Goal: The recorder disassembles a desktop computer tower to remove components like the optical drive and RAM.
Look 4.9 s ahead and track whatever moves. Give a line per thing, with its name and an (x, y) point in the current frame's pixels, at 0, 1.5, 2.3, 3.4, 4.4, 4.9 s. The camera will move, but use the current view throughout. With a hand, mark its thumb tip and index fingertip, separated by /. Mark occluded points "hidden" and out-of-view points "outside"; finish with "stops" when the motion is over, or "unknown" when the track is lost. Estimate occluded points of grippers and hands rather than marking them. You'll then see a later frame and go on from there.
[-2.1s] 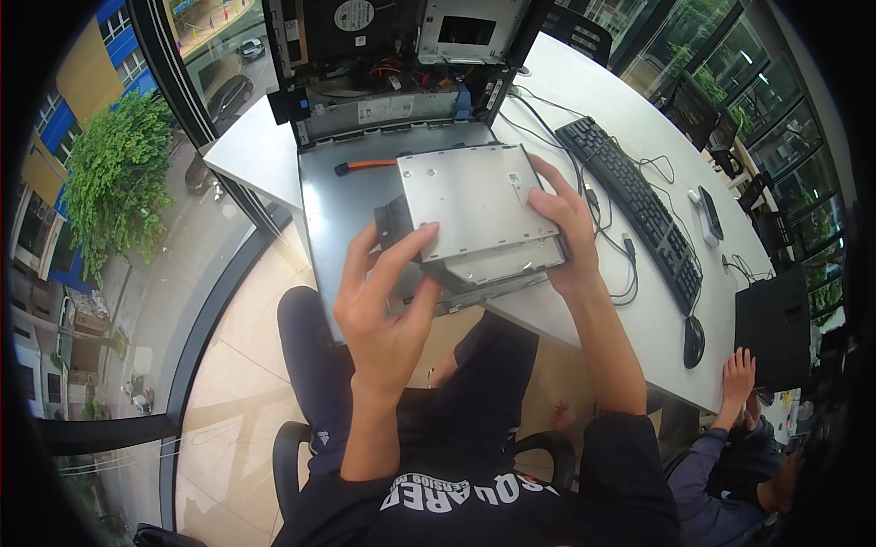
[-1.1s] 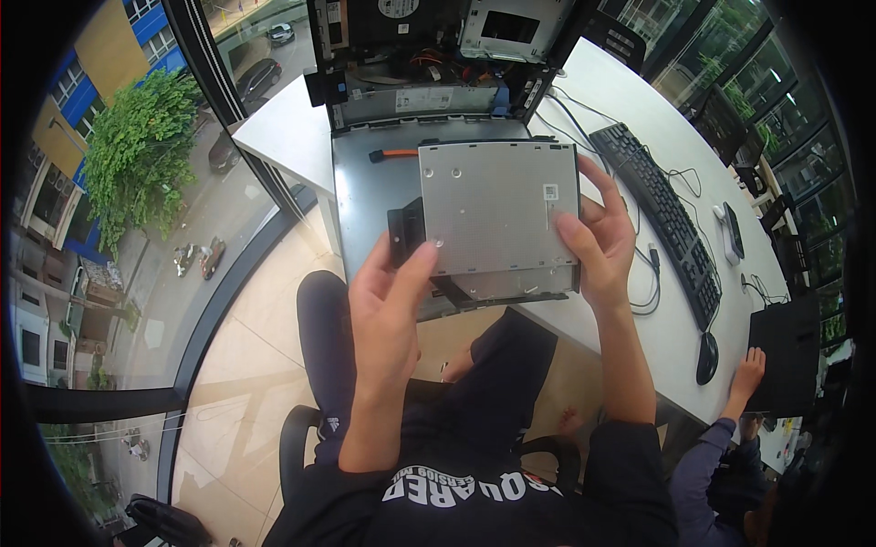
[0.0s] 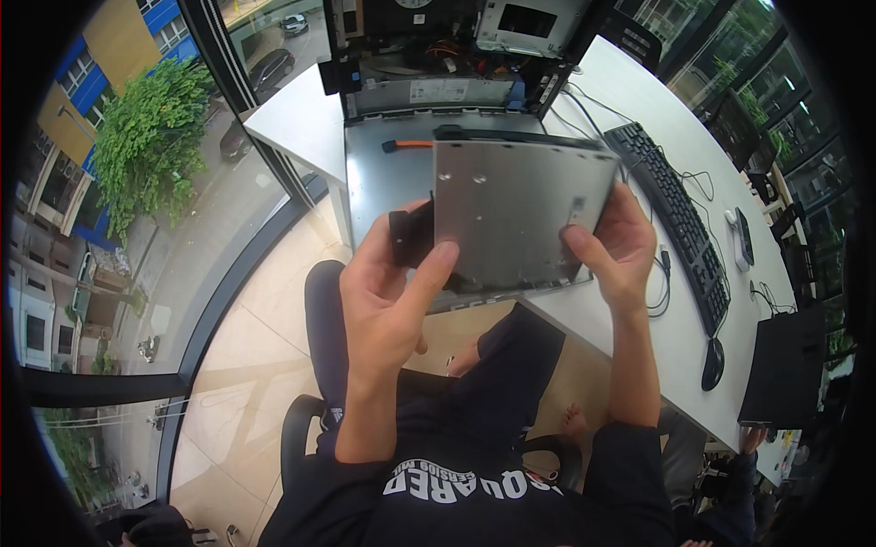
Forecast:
slim silver and black optical drive: (509, 215) (478, 166) (546, 172) stops
metal drive cage with blue latch: (527, 22) (527, 22) (527, 22) outside outside (546, 37)
left hand: (450, 252)/(440, 210) (435, 213)/(427, 176) (475, 63)/(471, 58) (518, 60)/(510, 42) (521, 66)/(514, 41) (564, 112)/(544, 81)
right hand: (567, 233)/(582, 177) (542, 207)/(521, 163) (568, 221)/(569, 194) stops

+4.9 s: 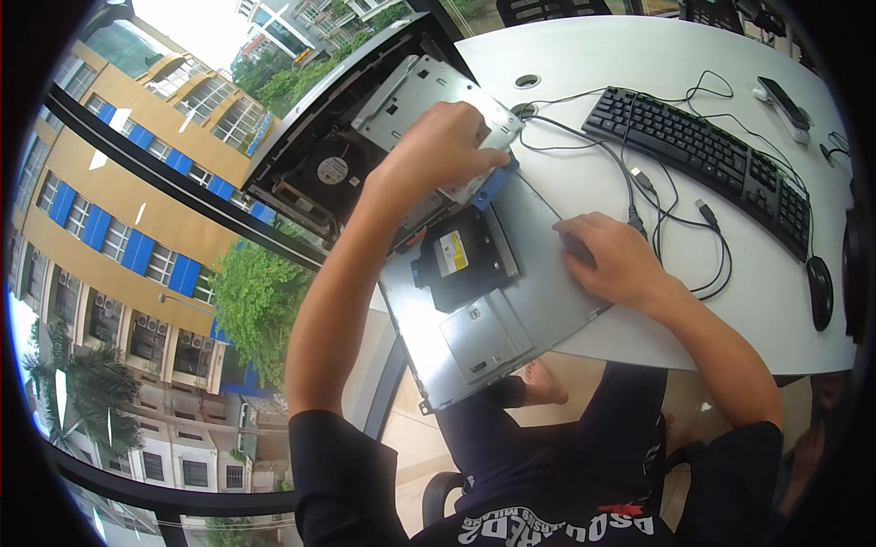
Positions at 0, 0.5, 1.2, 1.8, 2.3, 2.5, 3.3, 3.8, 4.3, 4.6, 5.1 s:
metal drive cage with blue latch: (435, 116) (419, 178) (377, 263) (462, 305) (482, 292) (483, 295) (496, 289) (565, 286) (524, 264) (518, 260) (514, 266)
left hand: (498, 163)/(472, 146) (469, 212)/(448, 191) (281, 251)/(319, 239) (377, 278)/(411, 279) (375, 294)/(409, 261) (370, 301)/(400, 267) (450, 356)/(438, 312) (511, 364)/(521, 341) (460, 329)/(490, 300) (464, 317)/(488, 290) (448, 309)/(471, 283)
right hand: (571, 255)/(562, 230) (567, 254)/(557, 226) (567, 250)/(559, 226) (537, 293)/(515, 286) (553, 228)/(517, 268) (552, 231)/(517, 269) (551, 254)/(547, 217) (564, 234)/(555, 198) (579, 205)/(534, 222) (550, 248)/(521, 233) (540, 260)/(523, 253)

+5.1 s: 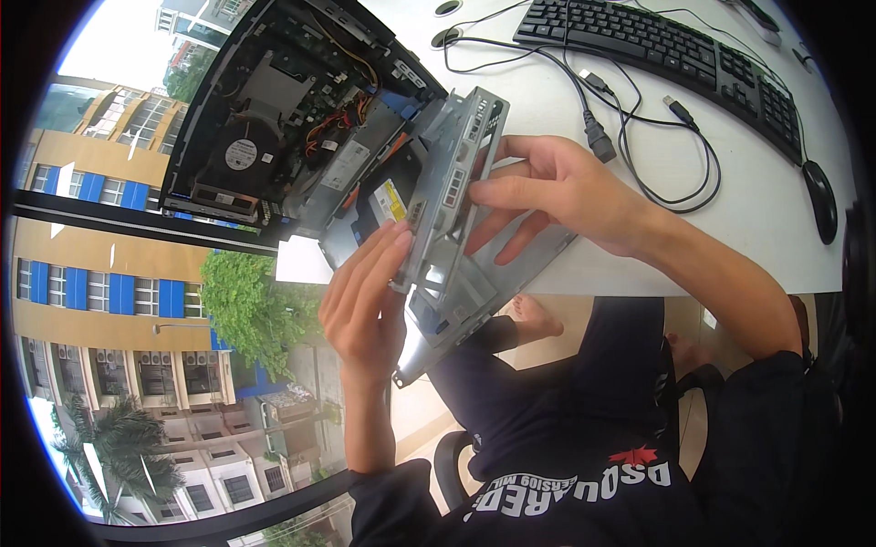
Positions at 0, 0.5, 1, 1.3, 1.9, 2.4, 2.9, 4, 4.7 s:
metal drive cage with blue latch: (449, 205) (455, 216) (454, 217) (446, 201) (404, 207) (446, 215) (473, 212) (475, 218) (365, 179)
left hand: (393, 270)/(407, 236) (412, 281)/(412, 242) (403, 262)/(403, 190) (412, 225)/(419, 185) (326, 240)/(359, 210) (350, 266)/(376, 233) (379, 238)/(427, 206) (475, 266)/(425, 159) (373, 222)/(300, 122)
right hand: (479, 191)/(463, 187) (475, 185)/(469, 199) (474, 188)/(473, 200) (471, 182)/(470, 194) (493, 147)/(491, 125) (491, 217)/(440, 195) (517, 202)/(446, 192) (498, 272)/(461, 151) (542, 80)/(501, 80)

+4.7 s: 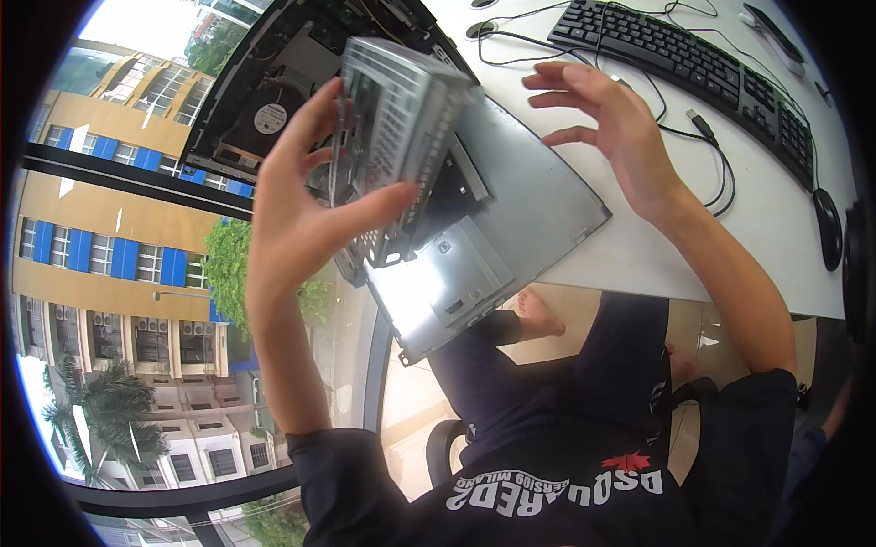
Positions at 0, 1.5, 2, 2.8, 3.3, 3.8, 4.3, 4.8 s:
metal drive cage with blue latch: (397, 150) (426, 183) stops
left hand: (403, 191)/(336, 90) (281, 1)/outside (285, 13)/outside (276, 12)/outside (274, 11)/outside (273, 10)/outside (272, 5)/outside outside
right hand: (577, 77)/(535, 74) (556, 103)/(531, 115) (558, 108)/(531, 124) (554, 125)/(529, 142) (552, 130)/(529, 147) unknown

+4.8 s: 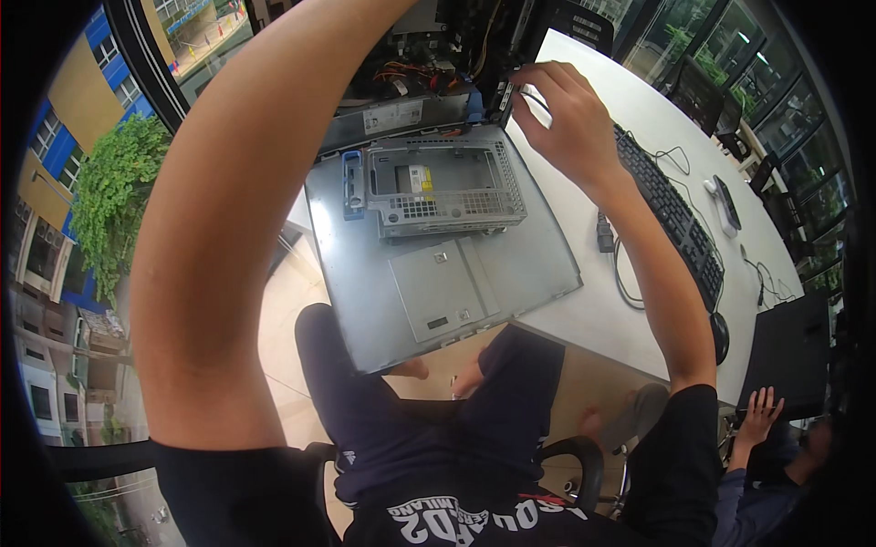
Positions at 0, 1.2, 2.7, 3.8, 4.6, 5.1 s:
right hand: (521, 98)/(521, 84) (450, 120)/(454, 73) (452, 116)/(458, 80) (456, 118)/(457, 77) (470, 68)/(474, 46) (470, 12)/(486, 14)

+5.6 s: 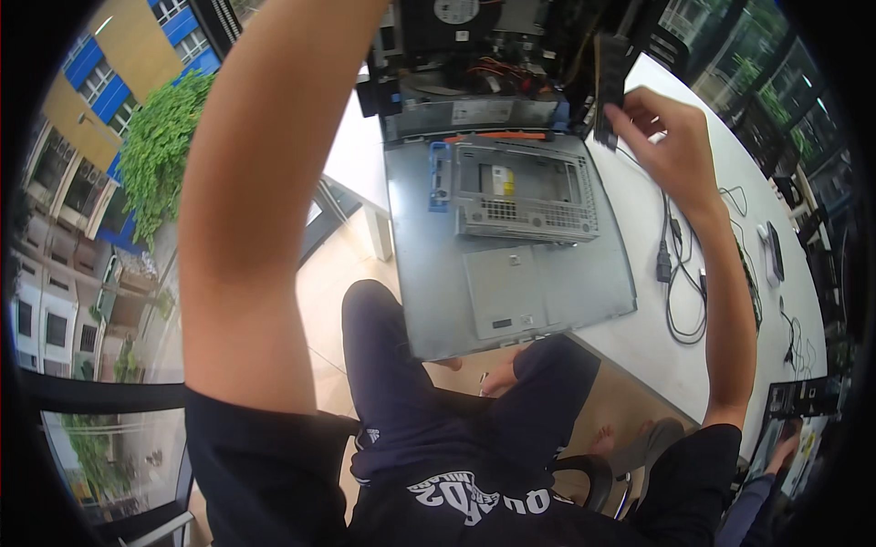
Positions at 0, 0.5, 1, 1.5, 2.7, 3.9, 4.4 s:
black RAM stick: (609, 89) (539, 162) (531, 197) (563, 199) (548, 195) stops
right hand: (611, 114)/(619, 110) (574, 187)/(576, 176) (565, 207)/(566, 197) (590, 219)/(592, 211) (651, 372)/(656, 356) (646, 333)/(647, 325) (646, 334)/(647, 323)

